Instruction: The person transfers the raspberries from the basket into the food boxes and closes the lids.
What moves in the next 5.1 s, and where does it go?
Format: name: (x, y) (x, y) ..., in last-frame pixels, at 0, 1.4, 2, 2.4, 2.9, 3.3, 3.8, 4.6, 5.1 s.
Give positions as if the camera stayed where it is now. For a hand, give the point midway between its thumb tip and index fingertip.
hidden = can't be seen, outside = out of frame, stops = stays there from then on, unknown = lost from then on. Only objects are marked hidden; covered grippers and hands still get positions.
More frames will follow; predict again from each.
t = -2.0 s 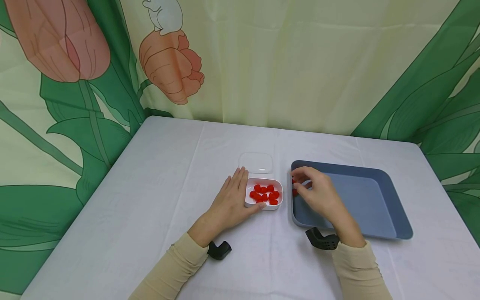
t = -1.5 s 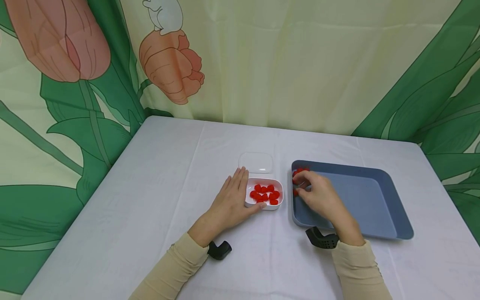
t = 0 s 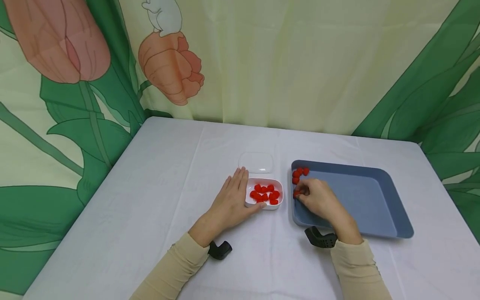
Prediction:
red raspberry: (296, 194) (296, 182) (289, 180) (283, 182) (277, 183) (272, 185) (269, 188) (268, 191) (268, 191)
right hand: (300, 195) (300, 183) (292, 182) (285, 184) (279, 185) (275, 186) (271, 188) (286, 179) (297, 176)

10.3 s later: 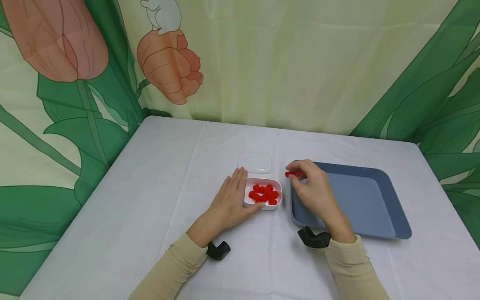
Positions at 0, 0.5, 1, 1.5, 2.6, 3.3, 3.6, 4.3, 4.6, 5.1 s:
red raspberry: (289, 174) (278, 172) (266, 178) (259, 181) (247, 194) stops
right hand: (292, 173) (280, 173) (267, 177) (261, 180) (265, 177) (277, 171) (286, 167) (301, 167) (300, 169) (300, 173)

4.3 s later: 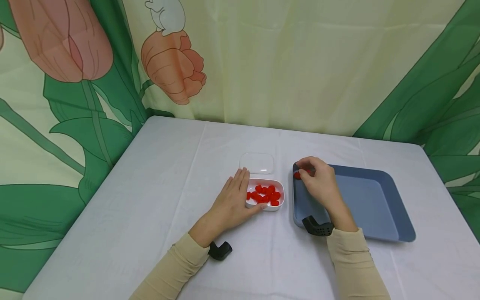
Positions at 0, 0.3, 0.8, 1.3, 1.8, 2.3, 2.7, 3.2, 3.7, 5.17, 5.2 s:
red raspberry: (297, 176) (297, 176) (297, 176) (297, 177) (298, 182) (297, 184) (298, 183) (299, 180) (299, 176) (280, 177) (280, 177)
right hand: (303, 168) (302, 170) (302, 174) (300, 176) (301, 180) (301, 182) (301, 181) (302, 178) (303, 175) (283, 177) (282, 177)

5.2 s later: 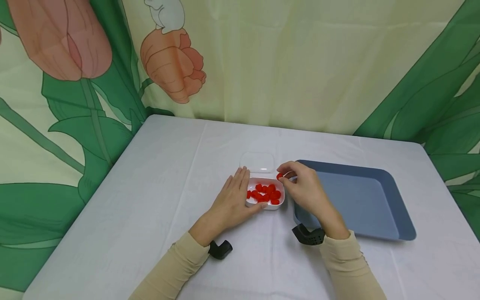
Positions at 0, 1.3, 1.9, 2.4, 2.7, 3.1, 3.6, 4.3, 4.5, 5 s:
red raspberry: (280, 176) (258, 183) (257, 189) stops
right hand: (282, 176) (260, 181) (271, 174) (287, 168) (296, 167) (304, 167) (308, 169) (310, 172) stops

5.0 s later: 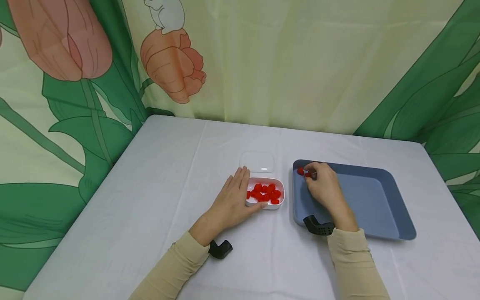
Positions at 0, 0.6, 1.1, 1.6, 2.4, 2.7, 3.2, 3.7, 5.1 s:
red raspberry: (310, 174) (307, 177) (302, 178) (301, 182) (300, 180) (300, 177) (297, 173) (291, 172) (265, 184)
right hand: (310, 174) (310, 177) (308, 178) (307, 179) (306, 177) (306, 175) (302, 172) (296, 171) (268, 183)

